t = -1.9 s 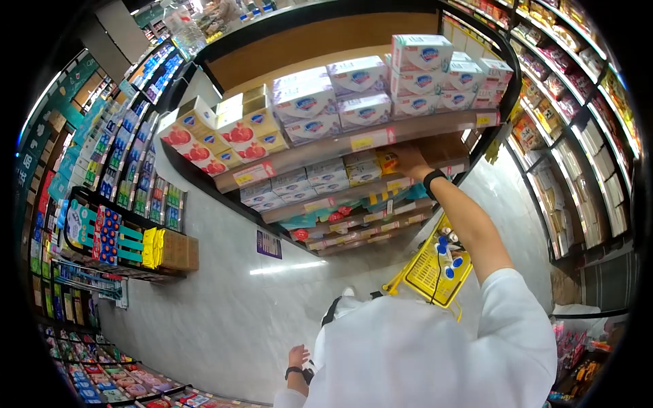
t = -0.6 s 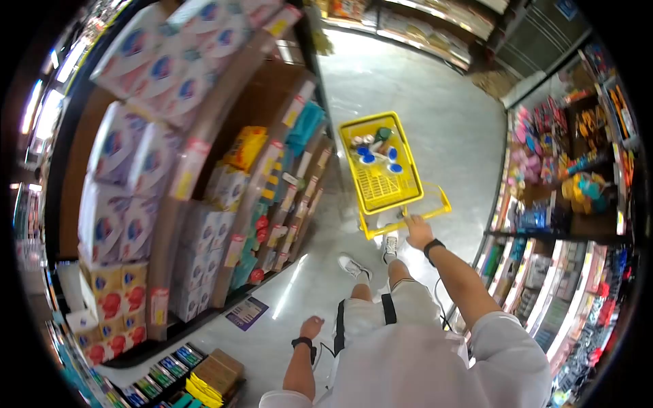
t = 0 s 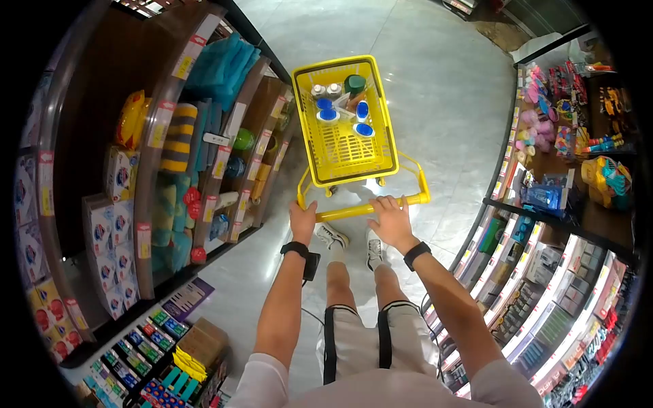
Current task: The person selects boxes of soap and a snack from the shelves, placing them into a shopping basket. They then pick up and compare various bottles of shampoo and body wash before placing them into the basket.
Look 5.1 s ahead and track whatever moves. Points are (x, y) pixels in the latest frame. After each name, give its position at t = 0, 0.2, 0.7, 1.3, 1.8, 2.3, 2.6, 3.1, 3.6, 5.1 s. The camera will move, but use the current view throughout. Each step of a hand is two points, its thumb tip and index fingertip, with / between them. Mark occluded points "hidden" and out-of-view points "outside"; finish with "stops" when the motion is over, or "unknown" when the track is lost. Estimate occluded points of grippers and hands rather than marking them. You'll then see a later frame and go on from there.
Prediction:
yellow shopping basket cart: (345, 124) (354, 135) (377, 152) (404, 209) (413, 264) (403, 310) (387, 332) (339, 343) (281, 311) (186, 269)
left hand: (315, 201)/(302, 199) (317, 217)/(303, 211) (324, 226)/(312, 216) (337, 256)/(328, 244) (343, 294)/(336, 280) (337, 344)/(332, 332) (329, 368)/(324, 358) (312, 387)/(305, 380) (273, 363)/(271, 361) (201, 329)/(202, 329)
right hand: (375, 220)/(375, 199) (386, 226)/(384, 207) (427, 225)/(431, 218) (420, 284)/(426, 280) (409, 328)/(414, 324) (392, 364)/(398, 361) (384, 380)/(389, 377) (374, 386)/(378, 382) (333, 355)/(338, 355) (200, 291)/(203, 287)

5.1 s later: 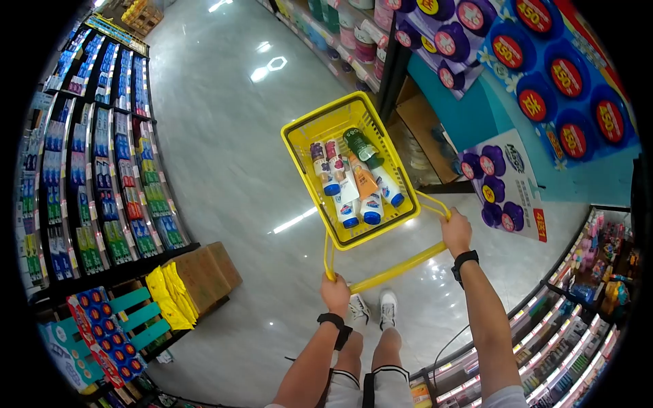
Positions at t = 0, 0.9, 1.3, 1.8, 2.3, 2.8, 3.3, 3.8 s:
yellow shopping basket cart: (350, 171) (318, 108) (324, 107) (335, 110) stops
left hand: (338, 273)/(336, 273) (286, 175)/(285, 177) (304, 182)/(306, 195) (156, 125)/(156, 128) (152, 124)/(156, 129) (168, 62)/(170, 67) (178, 30)/(180, 34) (172, 40)/(173, 44)
right hand: (442, 214)/(450, 212) (390, 117)/(400, 117) (373, 126)/(388, 113) (255, 292)/(265, 295) (257, 76)/(259, 82) (264, 93)/(261, 99) (206, 47)/(208, 51) (221, 19)/(219, 25)

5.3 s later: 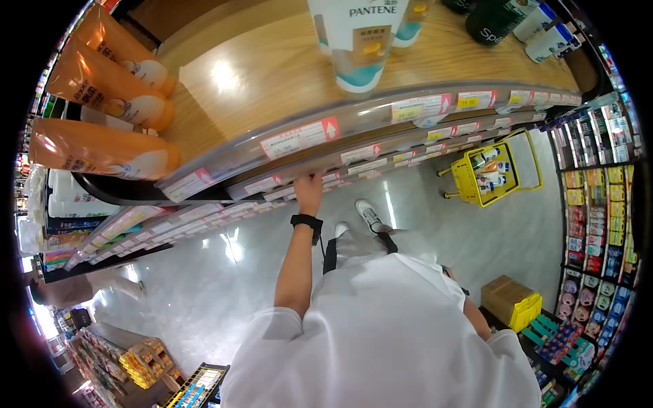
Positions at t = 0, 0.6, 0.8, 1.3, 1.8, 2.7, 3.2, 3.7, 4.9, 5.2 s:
bright pink bottle: hidden (321, 176) (320, 175) (323, 183) (328, 190) (296, 285) (314, 332) (308, 328) (400, 254) (459, 282)
amber bottle with pink cap: hidden hidden hidden hidden hidden hidden (335, 167) (337, 169) (458, 311) (457, 333)
left hand: (321, 167)/(317, 168) (326, 176)/(314, 175) (326, 177)/(310, 171) (332, 186)/(315, 176) (337, 197)/(325, 175) (300, 278)/(289, 273) (312, 326)/(305, 326) (302, 323)/(296, 322) (420, 245)/(417, 242) (498, 267)/(501, 272)
right hand: (436, 268)/(434, 267) (434, 253)/(432, 252) (434, 252)/(433, 252) (437, 260)/(436, 257) (438, 247)/(435, 246) (353, 176)/(358, 157) (325, 160)/(329, 154) (326, 179)/(333, 169) (446, 312)/(456, 305) (449, 329)/(455, 326)

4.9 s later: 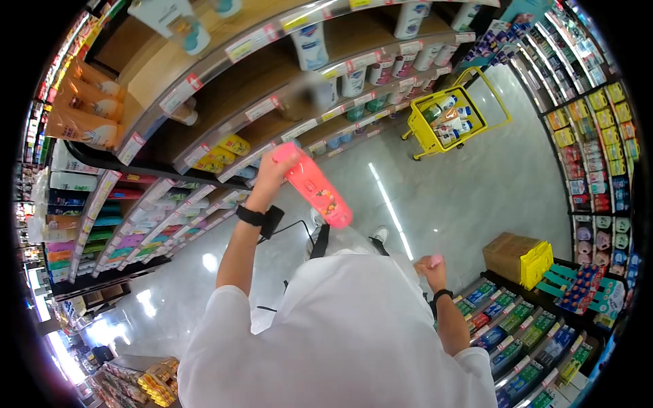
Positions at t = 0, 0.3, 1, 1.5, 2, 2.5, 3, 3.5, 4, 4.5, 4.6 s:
bright pink bottle: (313, 186) (403, 209) (499, 188) (466, 122) (392, 218) (459, 213) (467, 181) (470, 114) (442, 120) stops
amber bottle with pink cap: (435, 262) (445, 291) (533, 256) (537, 198) (512, 154) (461, 118) (448, 130) stops
left hand: (296, 152)/(302, 156) (372, 138)/(398, 155) (511, 133)/(513, 155) (462, 86)/(465, 95) (406, 210)/(394, 212) (458, 206)/(449, 208) (472, 182)/(461, 181) (477, 112)/(463, 103) (444, 187)/(436, 189) (442, 234)/(441, 237) (441, 245)/(440, 248)
right hand: (420, 265)/(431, 256) (435, 288)/(443, 284) (550, 257)/(545, 250) (547, 191)/(544, 190) (514, 148)/(512, 150) (460, 112)/(459, 114) (450, 129)/(449, 129) (467, 121)/(463, 115) (446, 113)/(446, 120) (465, 148)/(466, 153) (474, 160)/(475, 163)

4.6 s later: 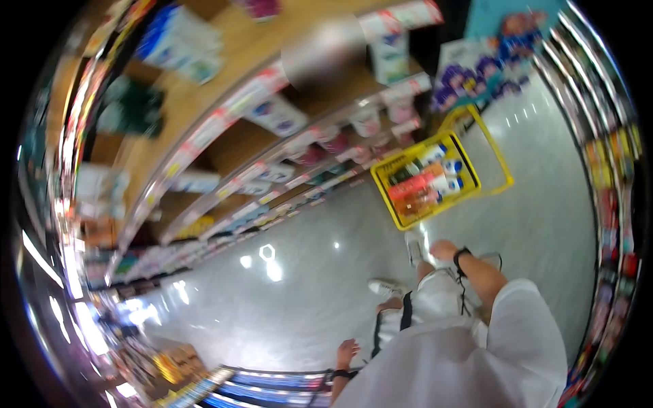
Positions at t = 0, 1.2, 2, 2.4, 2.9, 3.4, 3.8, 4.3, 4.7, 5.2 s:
golden bottle with yellow cap: hidden (224, 205) (224, 205) (221, 211) (218, 217) (215, 223) (216, 254) (219, 256) (230, 250) (231, 254)
left hand: (352, 338)/(354, 337) (327, 348)/(330, 346) (247, 258)/(237, 253) (223, 206)/(214, 201) (225, 202)/(223, 198) (200, 218)/(205, 215) (202, 246)/(209, 240) (205, 239)/(218, 240) (215, 237)/(226, 235) (219, 244)/(227, 239)
right hand: (430, 249)/(434, 251) (393, 268)/(397, 267) (416, 253)/(416, 253) (394, 299)/(394, 298) (355, 326)/(355, 326) (350, 295)/(353, 294) (342, 282)/(344, 282) (336, 283)/(337, 282) (342, 297)/(345, 296) (343, 300)/(347, 299)

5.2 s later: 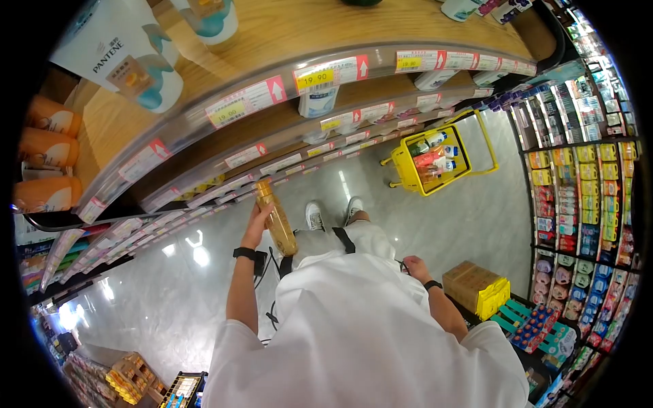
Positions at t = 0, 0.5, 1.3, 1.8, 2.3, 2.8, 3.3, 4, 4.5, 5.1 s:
golden bottle with yellow cap: (278, 218) (252, 246) (303, 330) (319, 325) (307, 321) (300, 322) (315, 323) (331, 325) (357, 324) (443, 207)
white bottle with blue pump: hidden hidden hidden hidden (372, 144) (425, 235) (446, 239) (480, 247) (490, 254) (455, 310)
left hand: (269, 202)/(270, 197) (250, 228)/(239, 231) (310, 323)/(306, 326) (326, 315)/(319, 322) (315, 314)/(314, 316) (301, 312)/(291, 314) (316, 311)/(300, 311) (335, 313)/(318, 315) (367, 311)/(343, 311) (455, 209)/(440, 193)
right hand: (404, 257)/(403, 257) (391, 211)/(398, 201) (347, 125)/(352, 116) (345, 119)/(347, 113) (360, 140)/(363, 126) (424, 242)/(429, 239) (443, 304)/(445, 301) (487, 236)/(481, 233) (490, 246)/(489, 243) (449, 314)/(455, 314)

